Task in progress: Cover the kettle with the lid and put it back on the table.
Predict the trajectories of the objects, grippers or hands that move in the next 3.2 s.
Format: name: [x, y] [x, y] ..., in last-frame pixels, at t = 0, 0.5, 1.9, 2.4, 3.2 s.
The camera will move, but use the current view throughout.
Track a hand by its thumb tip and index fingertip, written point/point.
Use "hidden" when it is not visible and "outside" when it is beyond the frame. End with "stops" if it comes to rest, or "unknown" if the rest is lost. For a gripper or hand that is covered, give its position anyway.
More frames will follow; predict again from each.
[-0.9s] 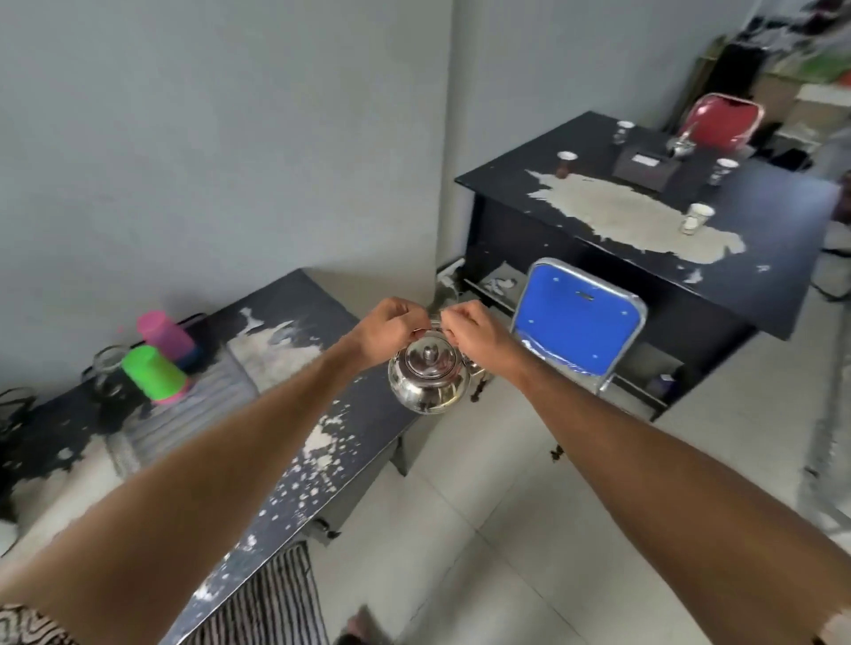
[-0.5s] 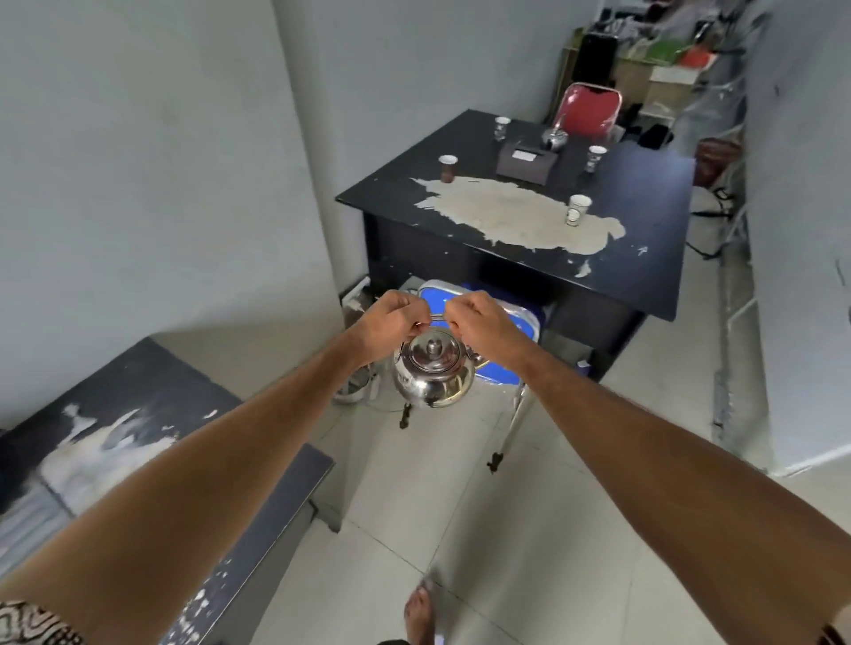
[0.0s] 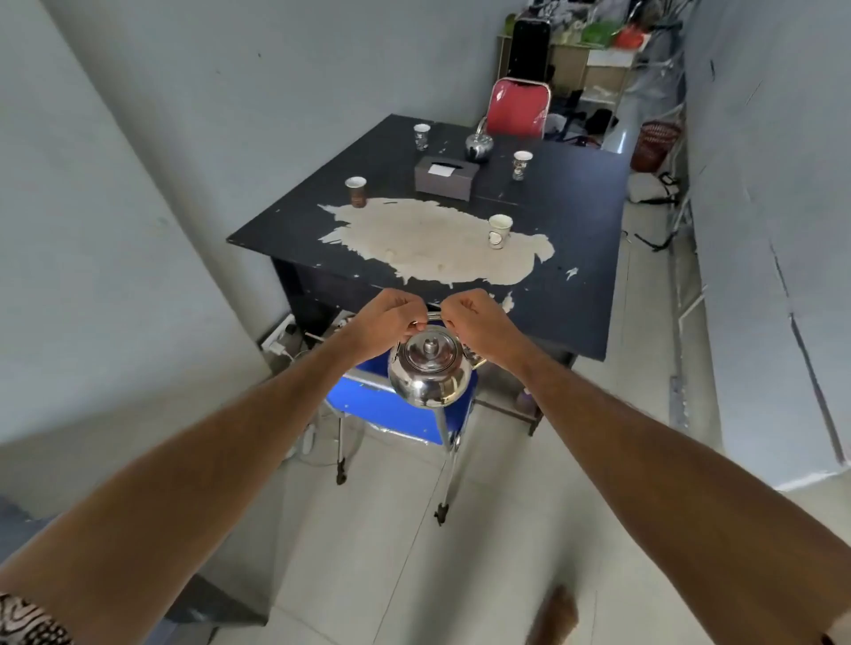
shiny steel kettle with lid: [429, 366] [560, 262] [517, 151] [474, 159] [436, 196]
left hand: [422, 319]/[412, 331] [544, 226]/[544, 230] [497, 133]/[503, 143] [452, 152]/[464, 153] [422, 187]/[427, 195]
right hand: [447, 311]/[457, 328] [560, 219]/[574, 228] [496, 133]/[514, 129] [457, 144]/[471, 142] [425, 184]/[432, 190]

